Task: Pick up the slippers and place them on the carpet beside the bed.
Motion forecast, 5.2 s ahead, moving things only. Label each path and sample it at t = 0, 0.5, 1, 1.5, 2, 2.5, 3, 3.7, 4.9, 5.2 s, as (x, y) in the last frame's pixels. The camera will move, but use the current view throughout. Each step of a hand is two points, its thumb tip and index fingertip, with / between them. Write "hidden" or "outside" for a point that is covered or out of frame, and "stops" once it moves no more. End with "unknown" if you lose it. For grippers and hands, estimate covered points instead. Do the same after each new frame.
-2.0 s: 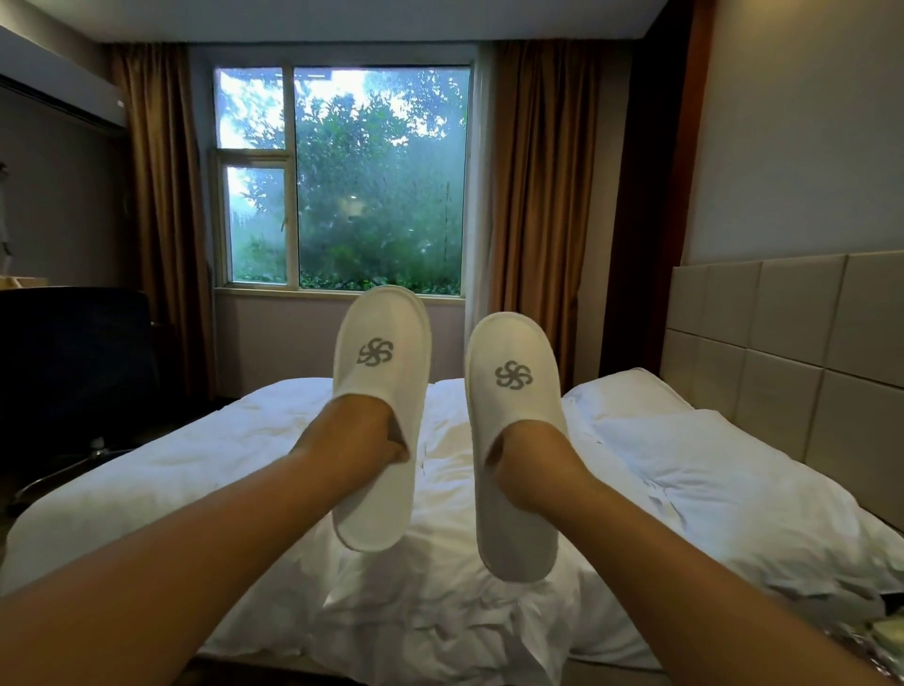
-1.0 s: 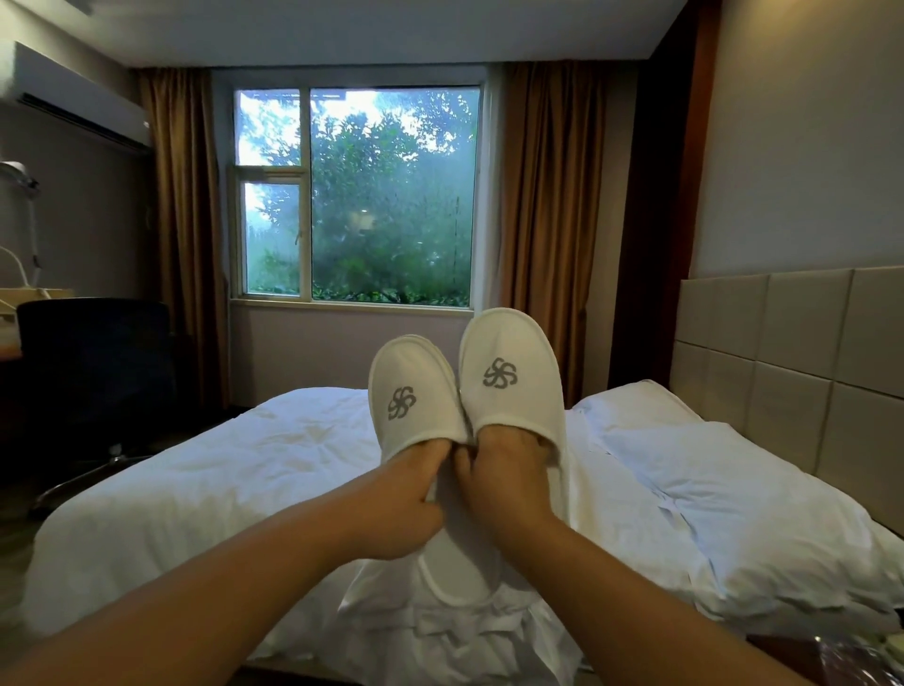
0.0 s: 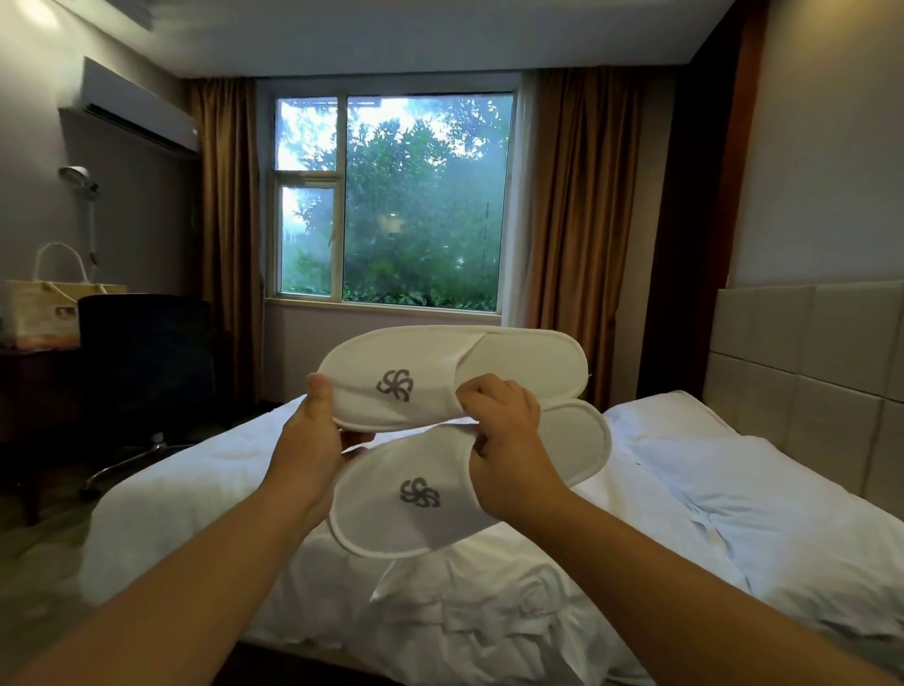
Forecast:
white slipper with gray flower logo: (466, 478) (450, 493) (393, 450) (353, 349) (295, 207) (176, 154) (68, 163) (64, 184) (185, 225) (218, 228)
white slipper with gray flower logo: (455, 375) (441, 388) (396, 363) (350, 306) (292, 172) (177, 129) (75, 133) (73, 165) (203, 213) (234, 218)
left hand: (313, 374)/(348, 386) (295, 397)/(324, 402) (272, 372)/(310, 387) (274, 303)/(288, 323) (202, 157)/(217, 195) (62, 110)/(72, 123) outside outside (173, 214)/(178, 215) (207, 219)/(211, 220)
right hand: (461, 436)/(450, 419) (437, 431)/(436, 438) (355, 401)/(392, 408) (356, 320)/(362, 324) (290, 185)/(287, 186) (157, 122)/(146, 121) (63, 138)/(63, 140) (60, 167)/(55, 162) (189, 216)/(190, 216) (224, 223)/(220, 217)

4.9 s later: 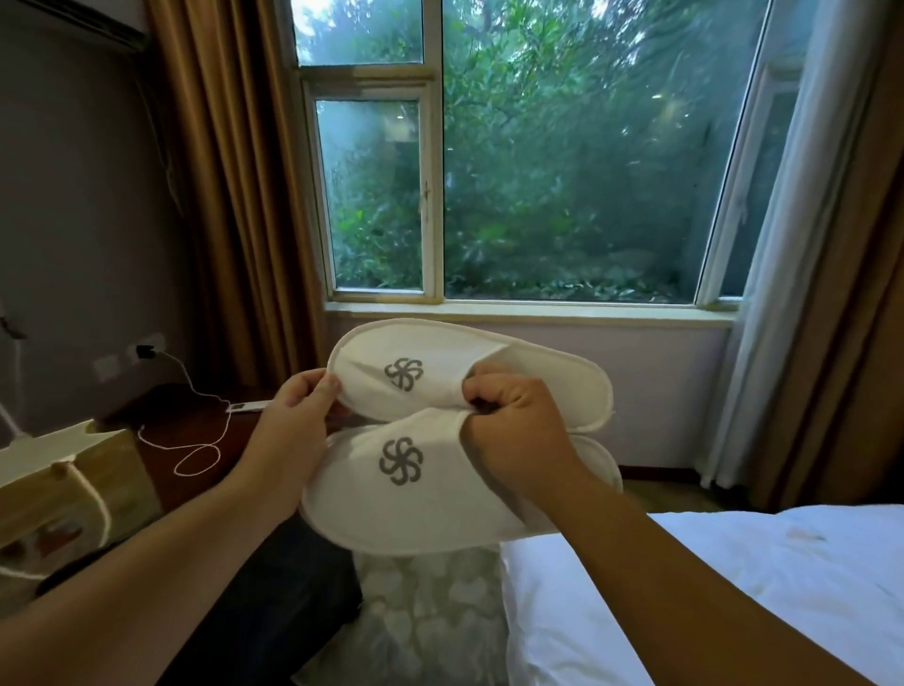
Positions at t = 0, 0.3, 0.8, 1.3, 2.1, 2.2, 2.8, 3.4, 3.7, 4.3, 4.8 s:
white slipper with gray flower logo: (459, 484) (473, 387) (529, 333) (583, 298) (612, 298) (610, 299) (646, 351) (656, 412) (644, 440) (644, 528) (656, 564)
white slipper with gray flower logo: (470, 373) (482, 312) (542, 288) (600, 270) (636, 283) (636, 288) (678, 348) (685, 412) (671, 447) (668, 526) (681, 560)
left hand: (332, 375)/(346, 373) (378, 313)/(388, 314) (476, 285)/(483, 285) (551, 272)/(554, 282) (607, 282)/(609, 287) (611, 288)/(612, 294) (660, 339)/(658, 347) (670, 393)/(665, 400) (654, 430)/(650, 437) (644, 508)/(643, 509) (663, 542)/(659, 539)
right hand: (447, 418)/(450, 416) (470, 344)/(472, 336) (530, 302)/(536, 301) (591, 280)/(595, 277) (622, 289)/(622, 284) (622, 293)/(624, 286) (662, 349)/(664, 339) (675, 411)/(676, 407) (663, 439)/(665, 436) (660, 526)/(662, 524) (674, 567)/(673, 563)

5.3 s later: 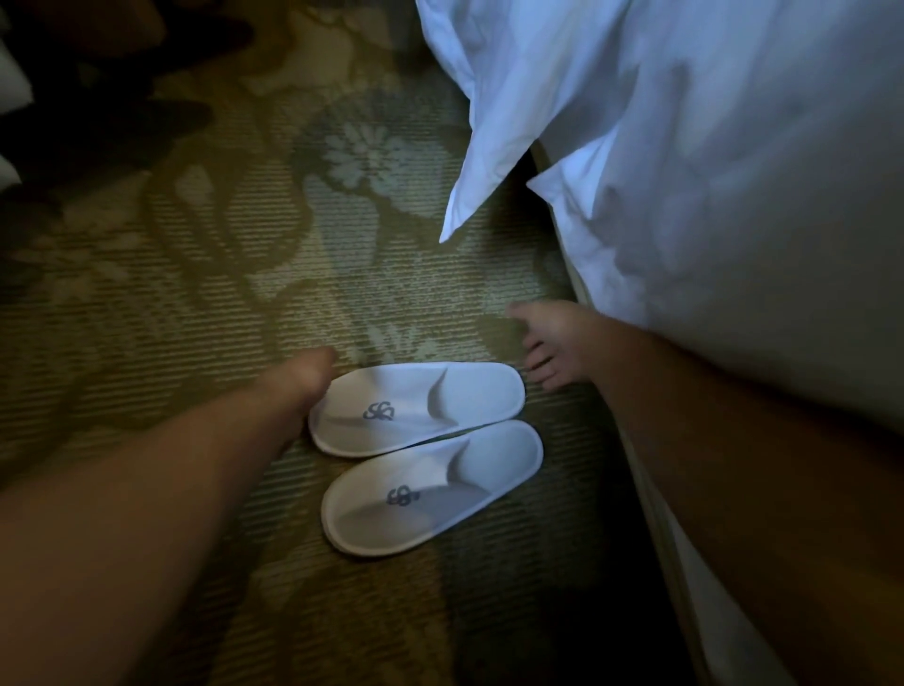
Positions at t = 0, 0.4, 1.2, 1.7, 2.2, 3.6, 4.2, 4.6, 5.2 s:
white slipper with gray flower logo: (432, 487) (432, 487) (432, 487) (432, 487) (431, 489) (449, 452) stops
white slipper with gray flower logo: (418, 406) (421, 405) (438, 380) stops
left hand: (339, 349)/(337, 366) (337, 348)/(347, 371) (353, 309)/(351, 353) (349, 314)/(350, 353) (339, 392)/(327, 423) (346, 377)/(360, 403) (343, 364)/(360, 409) (338, 367)/(343, 415) (318, 325)/(316, 373)
right hand: (499, 314)/(513, 351) (515, 311)/(533, 373) (519, 295)/(542, 348) (516, 296)/(544, 338) (518, 359)/(542, 416) (540, 354)/(554, 389) (541, 346)/(555, 389) (538, 347)/(557, 388) (526, 322)/(551, 375)

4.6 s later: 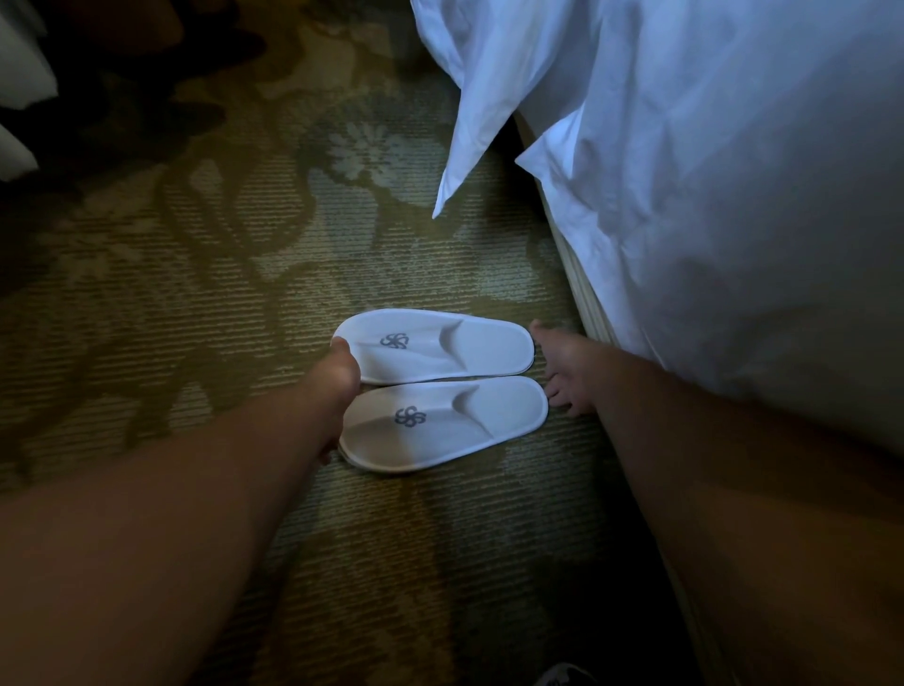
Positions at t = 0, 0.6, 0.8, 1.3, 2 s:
left hand: (334, 334)/(340, 386) (316, 294)/(315, 346) (302, 268)/(299, 316) (329, 271)/(336, 312) (338, 299)/(325, 359)
right hand: (529, 320)/(549, 365) (516, 296)/(544, 352) (516, 284)/(542, 343) (511, 276)/(536, 329) (513, 298)/(541, 354)

